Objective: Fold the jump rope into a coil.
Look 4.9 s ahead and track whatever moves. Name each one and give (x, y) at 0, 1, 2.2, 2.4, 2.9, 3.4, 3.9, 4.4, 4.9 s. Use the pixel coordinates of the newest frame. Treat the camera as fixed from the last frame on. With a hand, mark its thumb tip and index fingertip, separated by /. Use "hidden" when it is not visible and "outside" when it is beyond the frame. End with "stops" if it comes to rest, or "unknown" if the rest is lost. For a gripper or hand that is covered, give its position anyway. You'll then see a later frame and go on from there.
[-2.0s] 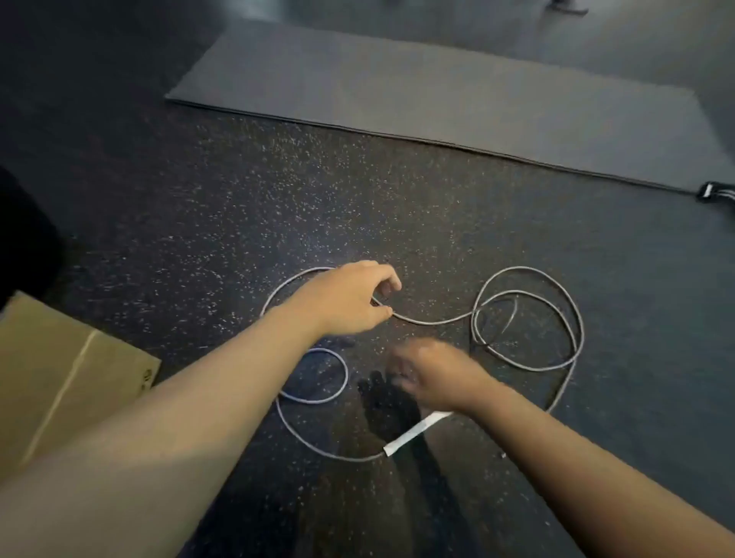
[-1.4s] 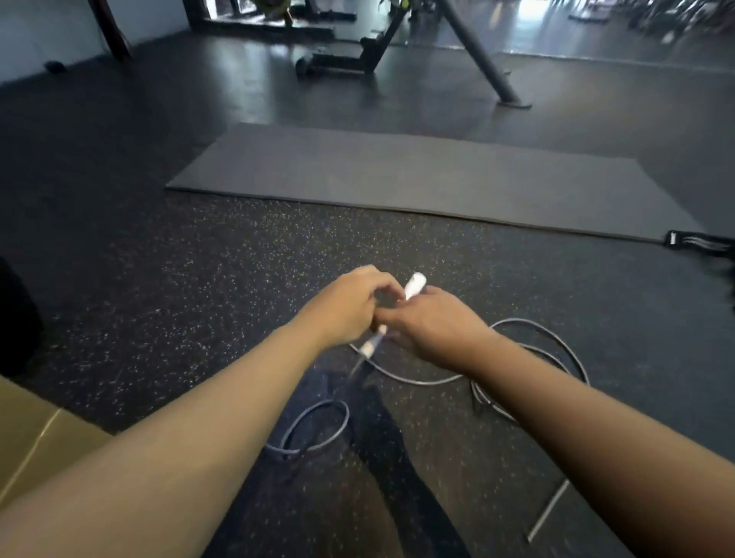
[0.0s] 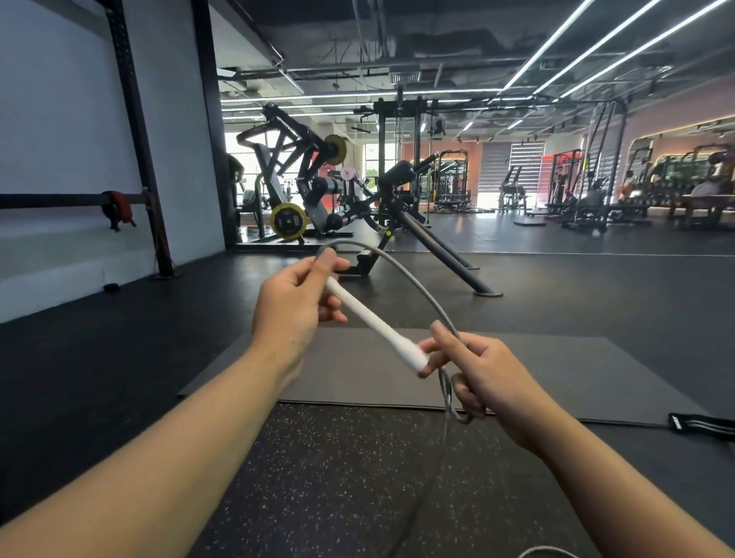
gray jump rope with white handle: (385, 328) (348, 387) (396, 289) (404, 297) (382, 294) (402, 330) (386, 378) (411, 270) (409, 291)
left hand: (331, 252)/(348, 268) (415, 313)/(399, 350) (323, 297)/(355, 292) (320, 289)/(354, 295) (296, 279)/(331, 286) (381, 315)/(359, 292) (461, 285)/(415, 311) (336, 216)/(355, 242) (344, 292)/(367, 312)
right hand: (439, 321)/(420, 347) (400, 341)/(403, 308) (405, 318)/(385, 333) (446, 289)/(422, 304) (445, 309)/(427, 324) (434, 285)/(449, 318) (426, 310)/(440, 324) (504, 302)/(454, 321) (457, 295)/(450, 311)

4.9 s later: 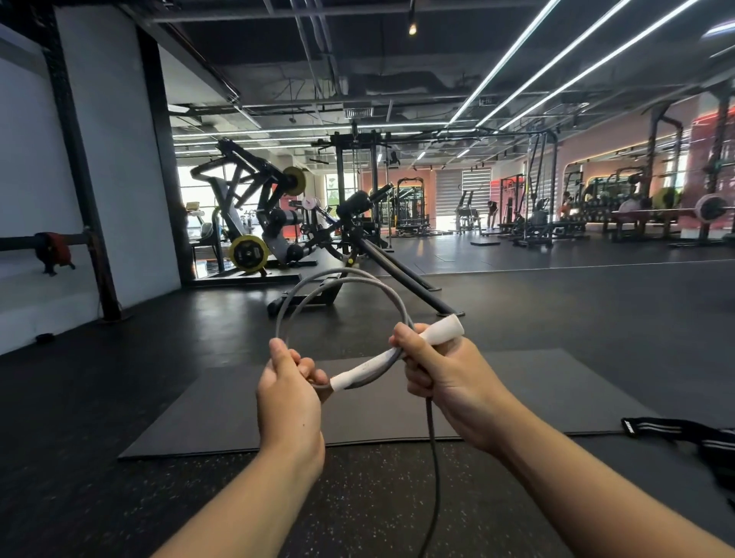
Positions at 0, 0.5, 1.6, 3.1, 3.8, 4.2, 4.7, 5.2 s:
gray jump rope with white handle: (350, 331) (375, 427) (365, 348) (375, 360) (356, 337) (312, 299) (312, 277) (318, 287)
left hand: (283, 338)/(308, 357) (401, 370)/(474, 292) (313, 319)/(302, 340) (355, 339)/(345, 318) (315, 263)/(318, 296) (234, 283)/(265, 301) (252, 285)/(286, 284) (256, 300)/(293, 303)
right hand: (395, 334)/(391, 350) (382, 369)/(397, 377) (429, 294)/(404, 338) (369, 301)/(417, 334) (398, 379)/(411, 400) (448, 383)/(445, 382) (437, 427)/(409, 414) (379, 362)/(365, 332)

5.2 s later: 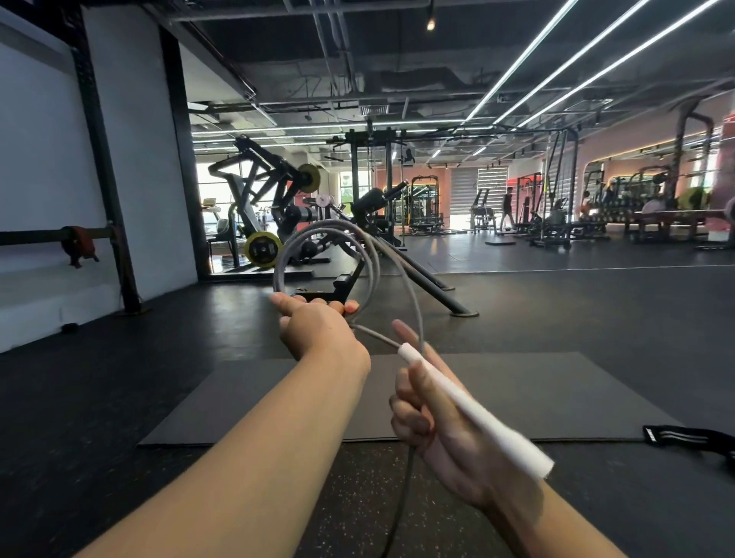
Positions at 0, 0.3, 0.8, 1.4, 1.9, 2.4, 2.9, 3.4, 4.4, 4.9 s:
gray jump rope with white handle: (339, 282) (358, 284) (359, 326) (386, 382) (336, 377) (335, 351) (362, 281) (371, 269) (431, 405) (422, 392)
left hand: (277, 294)/(313, 297) (305, 316)/(340, 324) (358, 363)/(322, 361) (380, 320)/(391, 309) (361, 330)/(339, 351) (330, 289)/(317, 320) (326, 269)/(345, 287) (332, 269)/(365, 294) (446, 349)/(450, 282) (421, 337)/(458, 292)
right hand: (401, 359)/(385, 328) (388, 293)/(376, 306) (379, 299)/(392, 327) (386, 331)/(416, 344) (460, 328)/(485, 343) (487, 315)/(497, 324) (446, 281)/(395, 324) (393, 294)/(385, 310) (436, 344)/(436, 314) (427, 346)/(416, 244)

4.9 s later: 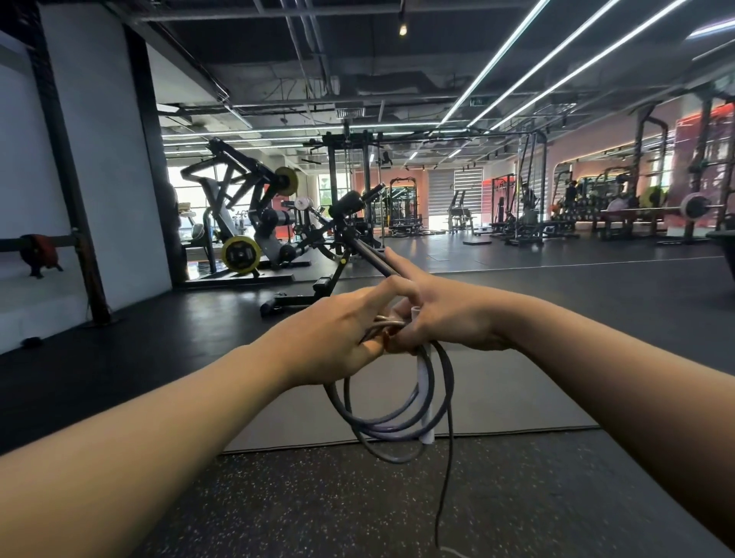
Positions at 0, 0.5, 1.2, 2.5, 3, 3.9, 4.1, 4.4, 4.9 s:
gray jump rope with white handle: (390, 391) (391, 393) (386, 396) (338, 285) (345, 309) (336, 397) (325, 391) (311, 321) (279, 255)
left hand: (389, 338)/(421, 293) (383, 339)/(412, 305) (389, 338)/(397, 331) (293, 301)/(298, 312) (345, 338)/(312, 349) (375, 339)/(360, 339) (352, 328)/(334, 337) (304, 260)/(283, 291) (237, 250)/(251, 268)
right hand: (395, 346)/(384, 248) (385, 356)/(370, 255) (365, 357)/(346, 297) (378, 282)/(378, 284) (365, 278)/(387, 320) (401, 311)/(418, 337) (419, 333)/(453, 340) (420, 298)/(449, 309) (432, 310)/(420, 319)

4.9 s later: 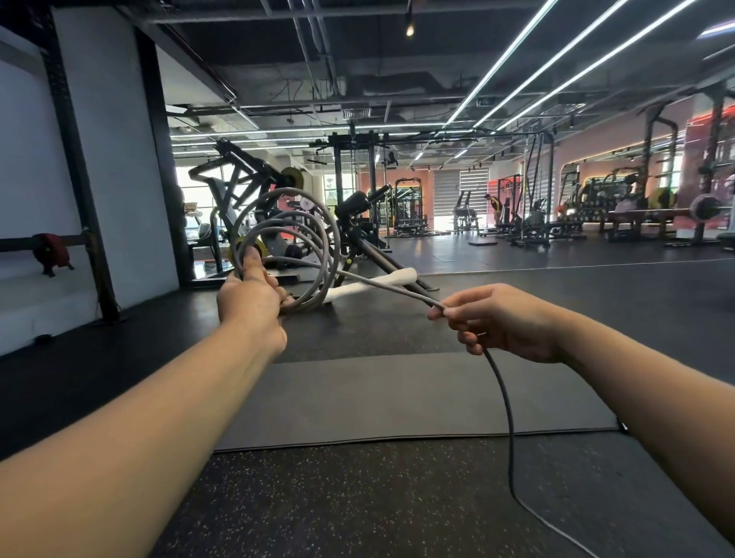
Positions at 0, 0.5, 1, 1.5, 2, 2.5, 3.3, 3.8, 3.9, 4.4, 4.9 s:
gray jump rope with white handle: (293, 255) (346, 282) (374, 325) (376, 344) (344, 275) (343, 247) (378, 290) (367, 353) (351, 352) (350, 317) (355, 265)
left hand: (252, 250)/(265, 268) (301, 310)/(322, 325) (356, 336)/(284, 284) (373, 309)/(365, 313) (322, 255)/(331, 269) (335, 258)/(353, 268) (365, 294)/(273, 232) (391, 309)/(392, 304) (379, 306)/(376, 313) (338, 265)/(344, 284) (310, 279)/(337, 289)
right hand: (442, 310)/(430, 320) (352, 289)/(356, 292) (374, 300)/(388, 313) (378, 310)/(384, 296) (437, 270)/(458, 294) (363, 251)/(355, 276) (399, 288)/(409, 298) (393, 284)/(421, 308) (411, 268)/(445, 309) (441, 265)/(449, 293) (358, 276)/(353, 297)

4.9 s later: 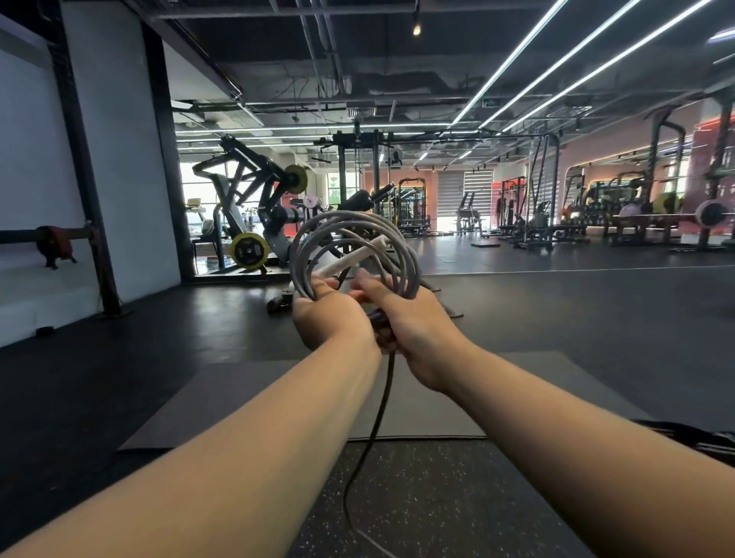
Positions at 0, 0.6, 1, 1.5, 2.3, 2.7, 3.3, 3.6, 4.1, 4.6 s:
gray jump rope with white handle: (354, 262) (372, 333) (391, 351) (336, 337) (351, 261) (360, 263) (371, 335) (335, 319) (335, 266) (337, 264)
left hand: (308, 276)/(335, 287) (383, 311)/(411, 235) (411, 338)/(407, 311) (363, 292)/(360, 307) (326, 286)/(338, 283) (343, 292)/(282, 288) (370, 284)/(377, 274) (328, 288)/(314, 289) (320, 261)/(314, 286) (351, 289)/(361, 292)
right hand: (356, 274)/(350, 295) (378, 294)/(395, 314) (401, 324)/(409, 324) (443, 288)/(451, 305) (361, 279)/(360, 293) (374, 253)/(382, 295) (366, 307)/(382, 315) (426, 271)/(447, 308) (402, 229)/(395, 272) (351, 273)/(354, 289)

